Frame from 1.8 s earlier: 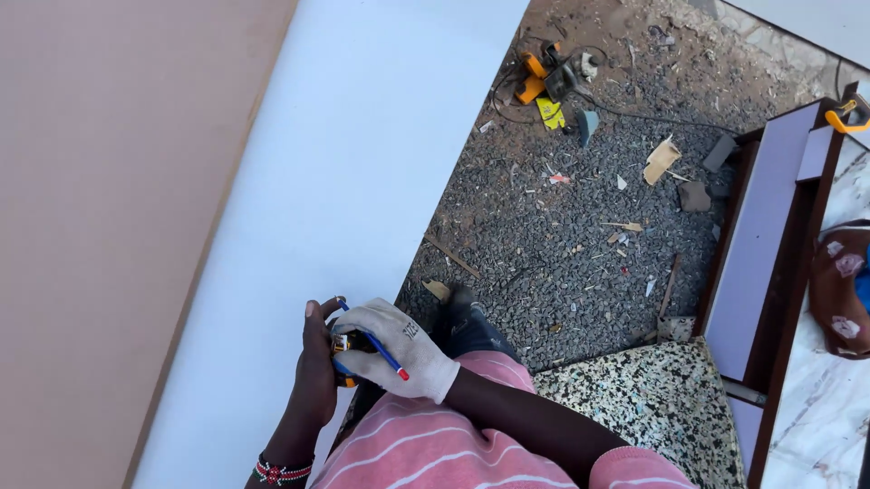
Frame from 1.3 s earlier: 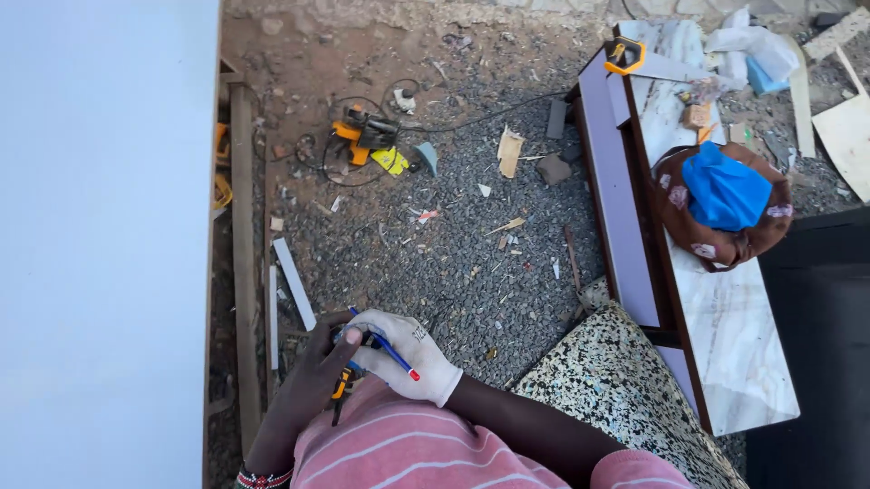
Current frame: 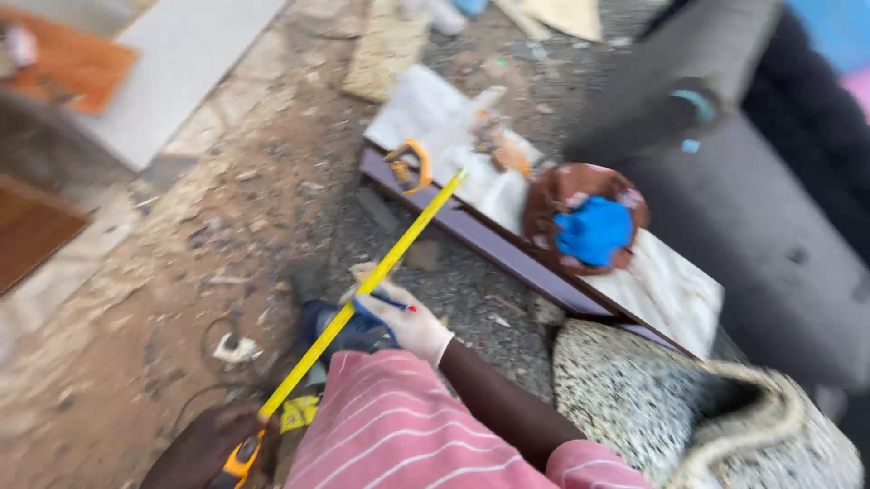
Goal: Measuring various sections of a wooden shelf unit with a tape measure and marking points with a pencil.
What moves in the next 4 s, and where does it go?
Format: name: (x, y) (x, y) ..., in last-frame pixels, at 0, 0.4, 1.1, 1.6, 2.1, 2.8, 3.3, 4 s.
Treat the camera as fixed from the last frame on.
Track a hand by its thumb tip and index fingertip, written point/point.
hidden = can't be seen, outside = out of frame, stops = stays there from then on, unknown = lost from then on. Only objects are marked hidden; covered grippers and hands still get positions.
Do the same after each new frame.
orange and black tape measure: (242, 459) (157, 298) outside outside outside outside outside outside
blue pencil with red end: (390, 302) (257, 182) outside outside outside outside outside outside
left hand: (265, 413)/(276, 428) (174, 264)/(193, 281) outside outside outside outside outside outside
right hand: (362, 293)/(347, 283) (200, 189)/(199, 202) outside outside outside outside outside outside

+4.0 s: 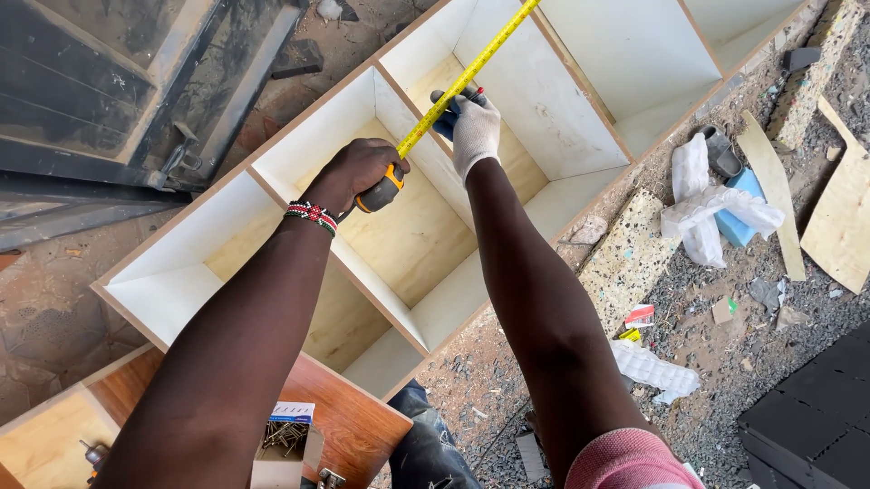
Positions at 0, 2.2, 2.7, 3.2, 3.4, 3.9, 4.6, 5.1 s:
orange and black tape measure: (381, 187) (332, 149) (316, 147) (309, 147) (276, 169) (103, 339) (117, 324) (128, 324)
blue pencil with red end: (473, 94) hidden hidden (395, 451) (396, 454) (414, 449) (432, 448) (432, 448)
brown cabinet door with hinges: (310, 421) (310, 421) (310, 421) (310, 421) (310, 421) (295, 404) (342, 393) (355, 389)
left hand: (405, 165)/(404, 168) (357, 131)/(367, 138) (342, 129)/(352, 135) (335, 129)/(341, 139) (304, 149)/(309, 160) (131, 304)/(132, 322) (132, 290)/(143, 290) (141, 288)/(152, 288)

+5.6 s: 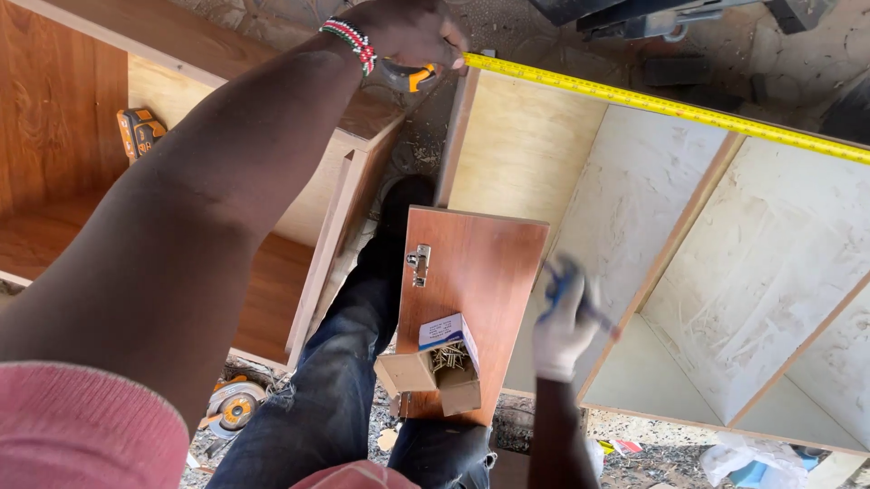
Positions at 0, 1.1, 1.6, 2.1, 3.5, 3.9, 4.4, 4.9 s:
orange and black tape measure: (411, 75) (431, 72) (428, 73) (428, 73) (409, 71) (406, 54) (388, 51) (395, 52)
blue pencil with red end: (587, 307) (540, 80) (545, 74) (546, 70) (542, 353) (536, 360) (560, 363) (549, 325)
brown cabinet door with hinges: (466, 312) (466, 312) (466, 312) (466, 312) (466, 312) (473, 301) (566, 248) (581, 226)
cardboard box of screws: (444, 363) (444, 363) (444, 363) (444, 363) (444, 363) (444, 363) (544, 290) (585, 237)
left hand: (460, 58)/(462, 57) (482, 72)/(483, 76) (478, 70)/(484, 73) (478, 68)/(482, 73) (456, 55)/(459, 73) (451, 47)/(447, 57) stops
right hand: (577, 277)/(557, 259) (498, 55)/(493, 50) (496, 48)/(493, 54) (499, 45)/(493, 51) (536, 323)/(536, 322) (519, 319)/(515, 320) (581, 322)/(559, 283) (580, 287)/(567, 255)

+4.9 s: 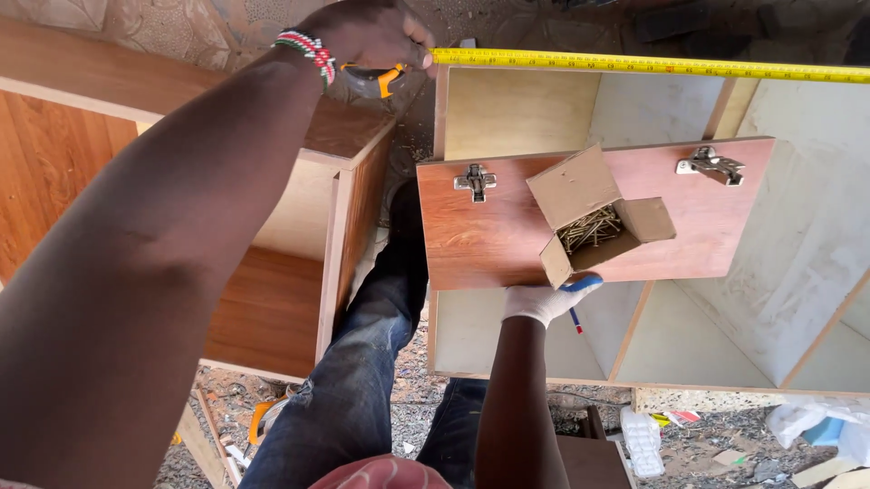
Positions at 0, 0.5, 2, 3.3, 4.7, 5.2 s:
orange and black tape measure: (375, 79) (419, 182) (407, 407) (390, 409) (372, 408) (376, 386)
blue pencil with red end: (574, 316) (684, 371) (757, 457) (733, 460) (712, 442) (642, 434)
left hand: (427, 59)/(427, 66) (478, 181)/(478, 187) (407, 355)/(399, 362) (390, 349)/(381, 358) (376, 355)/(370, 362) (406, 378)/(400, 380)
right hand: (600, 275)/(584, 243) (712, 337)/(689, 319) (765, 414)/(759, 410) (740, 419)/(733, 413) (715, 399)/(707, 394) (641, 396)/(623, 385)

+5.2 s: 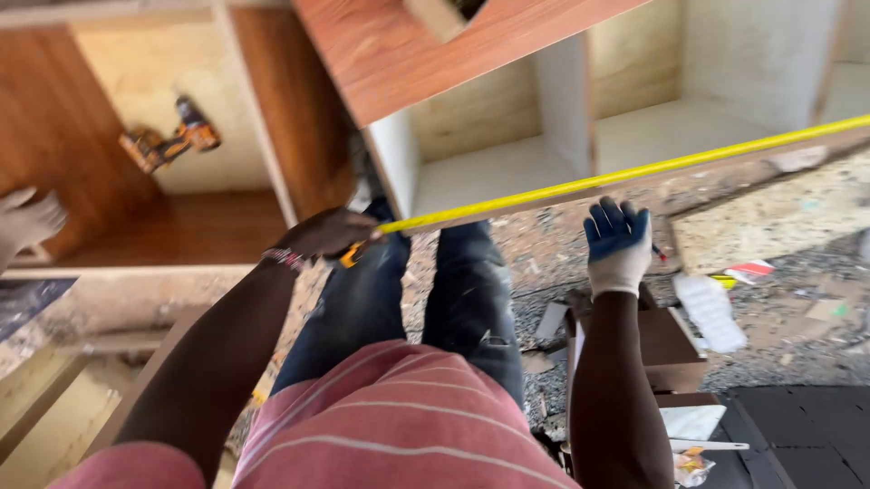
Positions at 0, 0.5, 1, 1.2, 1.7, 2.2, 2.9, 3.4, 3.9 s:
orange and black tape measure: (349, 253) (377, 269) (374, 255) (375, 254) (376, 255) (353, 300) (385, 416) (363, 429) outside
blue pencil with red end: (655, 250) (457, 311) (432, 313) (430, 313) (430, 314) (471, 378) (534, 474) (413, 454) outside
left hand: (376, 238)/(375, 246) (400, 250)/(397, 262) (394, 232)/(401, 224) (394, 231)/(401, 222) (394, 233)/(400, 222) (375, 312)/(387, 271) (407, 409)/(410, 392) (374, 456)/(374, 437) outside
right hand: (645, 210)/(623, 205) (446, 291)/(443, 287) (423, 291)/(426, 287) (422, 293)/(423, 289) (422, 292)/(423, 289) (465, 296)/(444, 279) (546, 448)/(541, 436) (439, 441)/(438, 435) outside

